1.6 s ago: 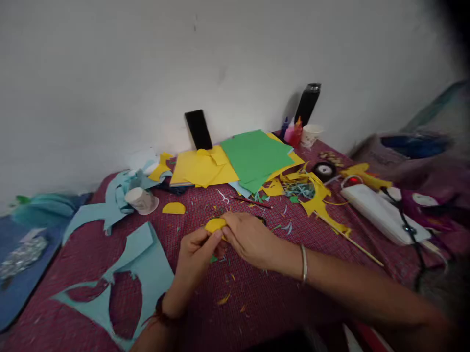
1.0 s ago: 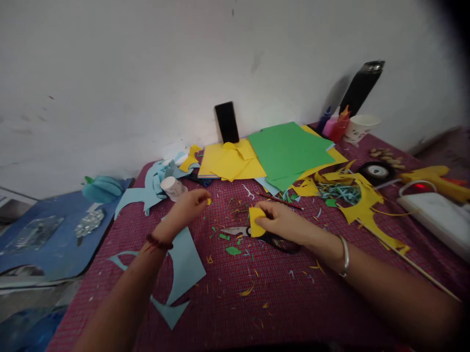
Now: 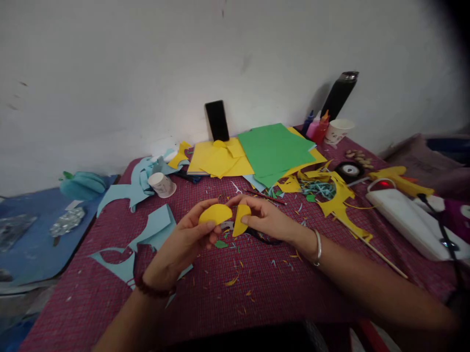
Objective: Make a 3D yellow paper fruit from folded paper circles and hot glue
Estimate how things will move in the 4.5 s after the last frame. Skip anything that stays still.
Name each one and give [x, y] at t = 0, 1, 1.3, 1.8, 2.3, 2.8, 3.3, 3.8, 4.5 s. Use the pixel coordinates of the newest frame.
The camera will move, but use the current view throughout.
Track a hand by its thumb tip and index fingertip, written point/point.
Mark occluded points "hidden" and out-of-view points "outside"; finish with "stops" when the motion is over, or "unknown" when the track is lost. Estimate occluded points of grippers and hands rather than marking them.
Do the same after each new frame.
stack of folded yellow paper circles: [215, 214] [211, 220] [215, 221] [207, 218] [207, 219] [207, 222] [216, 226] [220, 230] [211, 232]
single folded yellow paper circle: [241, 220] [235, 224] [235, 224] [227, 240] [226, 241] [226, 242] [233, 229] [235, 230] [228, 238]
left hand: [217, 222]/[217, 203] [221, 225]/[221, 233] [224, 227]/[224, 234] [221, 225]/[224, 228] [222, 224]/[228, 223] [223, 224]/[228, 233] [229, 225]/[232, 240] [228, 229]/[227, 238] [227, 227]/[227, 233]
right hand: [240, 222]/[237, 217] [235, 224]/[237, 225] [238, 227]/[235, 229] [233, 241]/[228, 248] [234, 240]/[229, 246] [233, 240]/[227, 246] [234, 228]/[237, 228] [234, 226]/[239, 227] [232, 236]/[228, 242]

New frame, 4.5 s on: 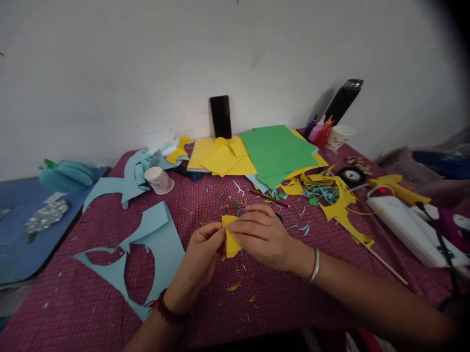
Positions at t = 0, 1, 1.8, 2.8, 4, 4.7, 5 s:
stack of folded yellow paper circles: [231, 237] [230, 238] [236, 243] [231, 241] [236, 246] [241, 249] [244, 248]
left hand: [232, 228]/[231, 235] [232, 243]/[234, 232] [233, 252]/[239, 254] [242, 244]/[240, 257] [245, 252]/[241, 268] [248, 251]/[257, 271] [239, 239]/[237, 251]
right hand: [238, 238]/[234, 244] [234, 240]/[231, 246] [237, 237]/[242, 240] [240, 236]/[237, 235] [242, 237]/[243, 243] [234, 239]/[244, 243] [235, 233]/[244, 236]

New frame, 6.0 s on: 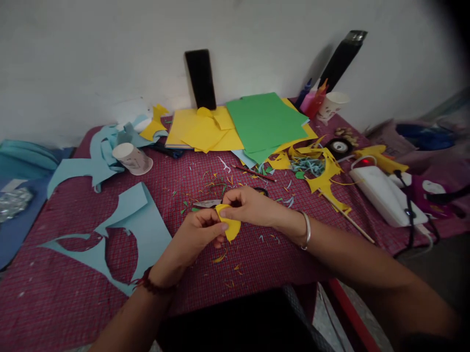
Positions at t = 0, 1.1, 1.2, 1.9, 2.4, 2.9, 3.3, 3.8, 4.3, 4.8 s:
stack of folded yellow paper circles: [229, 223] [205, 209] [205, 208] [184, 213] [184, 222] [180, 228] [183, 230] [185, 229] [188, 231] [189, 233]
black-handled scissors: [235, 203] [235, 203] [235, 203] [232, 202] [228, 203] [206, 234] [211, 231] [214, 230] stops
left hand: [231, 225]/[225, 226] [211, 215]/[209, 210] [209, 213]/[207, 208] [186, 206]/[186, 208] [188, 217]/[188, 216] [185, 221]/[184, 222] [189, 222]/[187, 225] [191, 223]/[188, 225] [194, 224]/[192, 226] [197, 225]/[194, 228]
right hand: [219, 214]/[227, 214] [212, 220]/[221, 225] [211, 221]/[220, 225] [252, 208]/[241, 200] [240, 230]/[227, 202] [225, 267]/[206, 222] [229, 261]/[210, 223] stops

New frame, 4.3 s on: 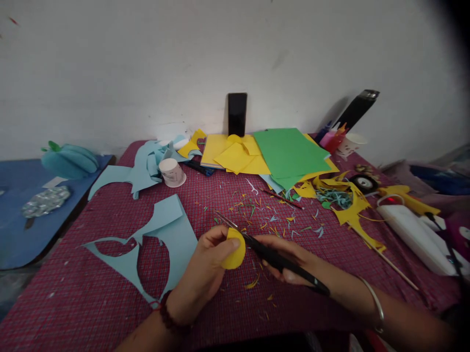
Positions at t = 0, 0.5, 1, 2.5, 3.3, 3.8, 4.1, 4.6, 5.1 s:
stack of folded yellow paper circles: [234, 248] [235, 250] [233, 252] [231, 240] [234, 230] [232, 233] [226, 237] [234, 238] [234, 241]
black-handled scissors: [262, 250] [263, 250] [263, 250] [263, 223] [268, 222] stops
left hand: [242, 241]/[236, 243] [244, 243]/[237, 245] [243, 243]/[237, 246] [234, 234]/[232, 236] [241, 241]/[239, 239] [240, 238]/[235, 240] [237, 235]/[229, 239] [243, 242]/[237, 248] [245, 243]/[241, 238]
right hand: [276, 281]/[253, 243] [280, 284]/[253, 242] [279, 284]/[253, 241] [261, 241]/[253, 224] [240, 238]/[241, 237] [237, 234]/[244, 235] [242, 232]/[244, 233] [249, 237]/[245, 233] [256, 229]/[252, 231]

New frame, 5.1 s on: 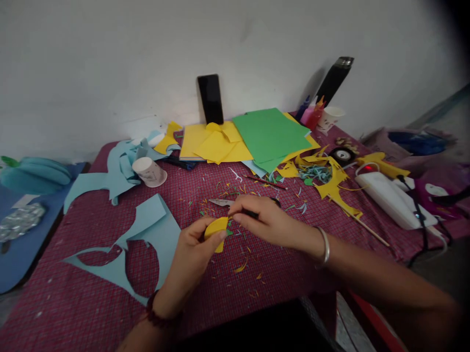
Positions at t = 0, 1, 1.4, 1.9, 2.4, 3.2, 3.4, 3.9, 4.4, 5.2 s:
stack of folded yellow paper circles: [217, 232] [211, 236] [210, 236] [211, 237] [212, 237] [214, 238] [216, 239] [219, 242] [209, 234] [213, 239]
black-handled scissors: [246, 208] [258, 236] [253, 234] [252, 235] [251, 235] [255, 235] [255, 236] [261, 238] [265, 231] [252, 215]
left hand: [227, 232]/[224, 228] [222, 235]/[220, 229] [222, 235]/[219, 230] [225, 236]/[221, 232] [226, 234]/[221, 232] [227, 238]/[223, 236] [228, 240]/[226, 236] [232, 244]/[231, 239] [223, 233]/[230, 235] [220, 232]/[219, 231]
right hand: [236, 216]/[233, 219] [286, 274]/[247, 230] [272, 267]/[242, 229] [270, 264]/[243, 230] [266, 264]/[241, 229] [267, 257]/[244, 230] [270, 256]/[245, 231] [275, 253]/[249, 231] [288, 238]/[259, 220] [272, 225]/[257, 211]

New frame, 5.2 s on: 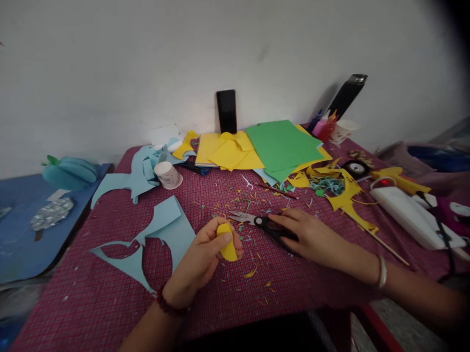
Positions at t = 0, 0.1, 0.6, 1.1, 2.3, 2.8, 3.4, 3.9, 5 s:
stack of folded yellow paper circles: [227, 242] [223, 244] [142, 204] [220, 237] [189, 217] [217, 209] [222, 223] [230, 224] [218, 223]
black-handled scissors: [262, 223] [260, 226] [286, 233] [283, 224] stops
left hand: [234, 235]/[232, 234] [238, 245]/[234, 242] [154, 197]/[166, 195] [228, 243]/[232, 230] [185, 216]/[203, 213] [211, 199]/[216, 202] [213, 213]/[220, 221] [241, 223]/[236, 215] [223, 225]/[218, 215]
right hand: [282, 234]/[267, 219] [279, 237]/[263, 221] [309, 255]/[295, 233] [280, 236]/[274, 224] [183, 137]/[185, 132] [227, 211]/[223, 200] [229, 241]/[223, 215] [232, 219]/[229, 220] [236, 226]/[229, 214]

